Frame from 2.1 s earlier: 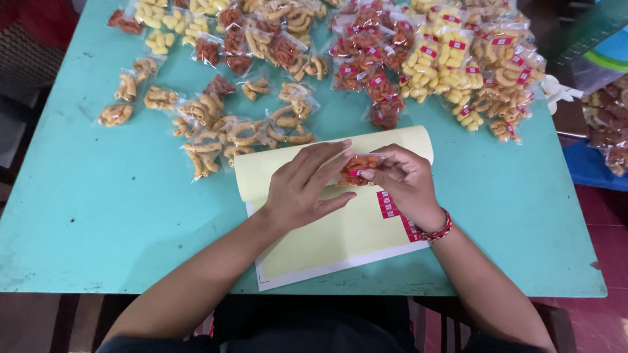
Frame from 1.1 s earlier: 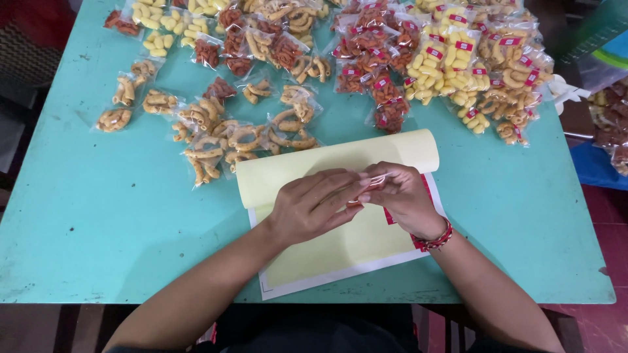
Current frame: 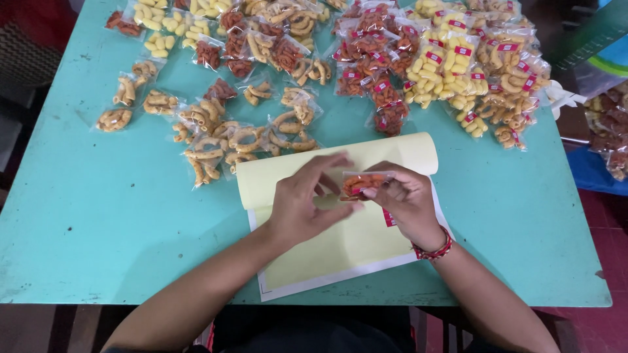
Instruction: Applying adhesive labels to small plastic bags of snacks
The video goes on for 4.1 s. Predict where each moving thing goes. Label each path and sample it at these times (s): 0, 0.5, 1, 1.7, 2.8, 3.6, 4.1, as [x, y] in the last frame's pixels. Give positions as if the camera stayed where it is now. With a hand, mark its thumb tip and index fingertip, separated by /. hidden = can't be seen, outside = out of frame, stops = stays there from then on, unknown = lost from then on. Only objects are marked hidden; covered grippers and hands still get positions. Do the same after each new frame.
small bag of red-orange snacks: [363, 185] [359, 191] [358, 191] [360, 188] [364, 190] [429, 10] [402, 17]
left hand: [357, 204]/[346, 159] [360, 207]/[344, 192] [358, 197]/[350, 197] [352, 193]/[348, 193] [348, 196]/[349, 192] [365, 241]/[371, 222] [365, 245]/[370, 229]
right hand: [363, 190]/[362, 178] [356, 201]/[359, 187] [360, 193]/[359, 188] [365, 190]/[359, 177] [372, 195]/[370, 181] [435, 11]/outside [411, 11]/outside

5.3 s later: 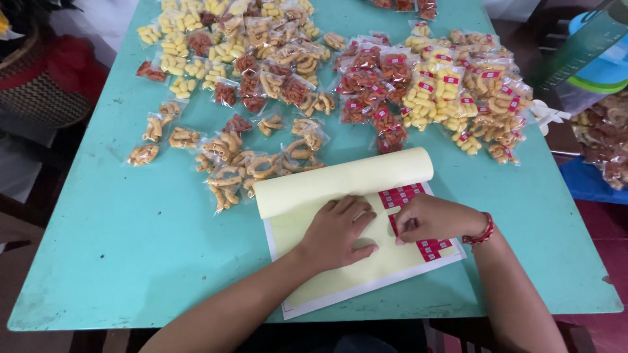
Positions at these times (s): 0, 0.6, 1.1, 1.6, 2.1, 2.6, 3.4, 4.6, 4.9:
small red adhesive label: [394, 226] [394, 226] [393, 221] [394, 220] [408, 224] [406, 223] [371, 216] [379, 229] [380, 228]
left hand: [372, 245]/[371, 217] [372, 244]/[371, 201] [372, 243]/[371, 202] [372, 242]/[370, 203] [371, 243]/[369, 206] [371, 242]/[370, 208] [369, 214]/[360, 213] [378, 229]/[376, 232] [379, 229]/[376, 231]
right hand: [399, 241]/[406, 245] [398, 234]/[402, 232] [401, 234]/[408, 232] [403, 230]/[405, 232] [409, 231]/[406, 235] [414, 222]/[410, 227] [376, 216]/[378, 222] [372, 219]/[364, 223] [373, 220]/[366, 225]

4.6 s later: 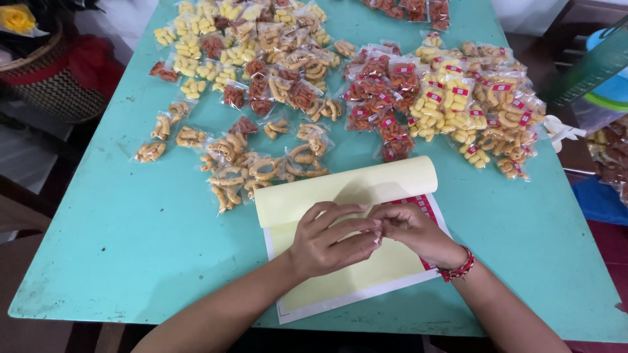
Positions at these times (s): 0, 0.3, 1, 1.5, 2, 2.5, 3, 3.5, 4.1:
small bag of yellow snacks: [224, 78] [224, 78] [224, 78] [224, 78] [224, 78] [232, 74] [234, 79] [245, 59] [351, 159]
small red adhesive label: [378, 235] [379, 235] [380, 227] [386, 212] [385, 211] [382, 213] [382, 215] [381, 206] [411, 158]
left hand: [377, 236]/[374, 238] [378, 235]/[375, 238] [377, 233]/[375, 232] [320, 141]/[306, 108] [230, 80]/[207, 73] [240, 83]/[214, 69] [242, 87]/[228, 79] [251, 63]/[248, 52] [350, 156]/[345, 136]
right hand: [372, 225]/[364, 230] [373, 227]/[367, 231] [380, 221]/[377, 224] [393, 209]/[391, 209] [396, 204]/[392, 210] [393, 206]/[389, 211] [394, 205]/[389, 213] [394, 206]/[386, 208] [416, 193]/[418, 162]

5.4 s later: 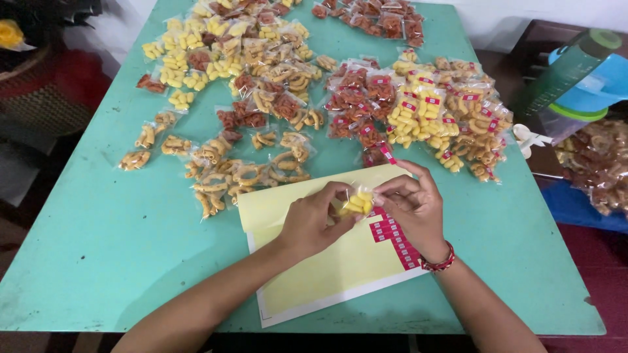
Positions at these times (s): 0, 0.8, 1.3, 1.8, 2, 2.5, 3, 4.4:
small bag of yellow snacks: [358, 202] [342, 203] [345, 197] [343, 203] [342, 206] [341, 209] [346, 209] [348, 209]
small red adhesive label: [388, 155] [389, 170] [369, 200] [363, 203] [360, 206] [356, 211] stops
left hand: [357, 217]/[350, 191] [339, 202]/[349, 188] [340, 199]/[350, 185] [347, 206]/[347, 203] [347, 204]/[345, 208] [349, 208]/[347, 205] [357, 220]/[350, 208] [360, 220]/[345, 213]
right hand: [377, 200]/[397, 159] [397, 185]/[399, 172] [381, 196]/[379, 197] [374, 198]/[373, 202] [371, 201]/[369, 204] [365, 207]/[365, 206] stops

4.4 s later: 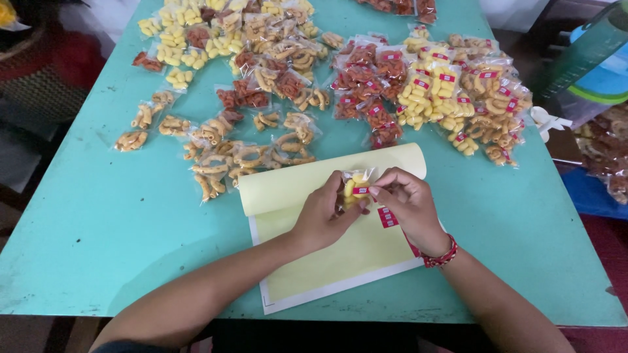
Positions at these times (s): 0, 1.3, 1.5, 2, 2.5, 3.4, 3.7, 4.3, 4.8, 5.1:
left hand: [369, 201]/[353, 194] [359, 191]/[356, 193] [359, 192]/[356, 192] [354, 194]/[354, 189] [359, 202]/[356, 184] [363, 203]/[362, 186] [360, 194]/[358, 181] [362, 194]/[361, 186] [360, 191]/[365, 185] [364, 197]/[365, 183]

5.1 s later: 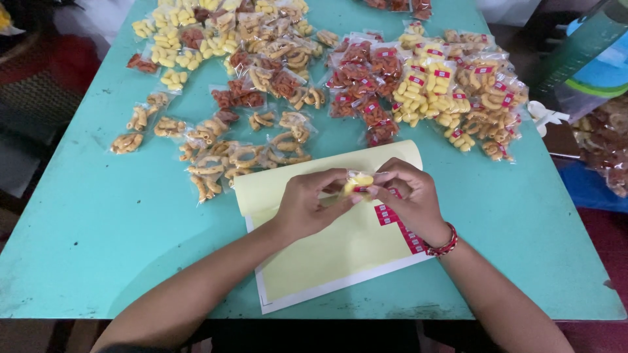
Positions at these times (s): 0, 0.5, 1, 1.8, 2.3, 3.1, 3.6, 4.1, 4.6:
small bag of yellow snacks: [359, 185] [360, 187] [359, 190] [355, 189] [356, 190] [359, 189] [358, 188] [384, 170] [434, 140]
small red adhesive label: [360, 190] [363, 192] [361, 193] hidden hidden [361, 192] [360, 193] [389, 169] [434, 136]
left hand: [358, 195]/[359, 181] [357, 194]/[357, 182] [352, 193]/[354, 193] [354, 196]/[352, 181] [358, 193]/[353, 187] [354, 193]/[350, 186] [357, 195]/[357, 182] [356, 204]/[361, 166] [360, 244]/[374, 221]
right hand: [369, 187]/[372, 186] [365, 195]/[369, 187] [366, 197]/[369, 192] [364, 195]/[363, 188] [367, 194]/[364, 190] [368, 193]/[366, 186] [367, 195]/[367, 190] [400, 167]/[396, 161] [437, 135]/[456, 127]

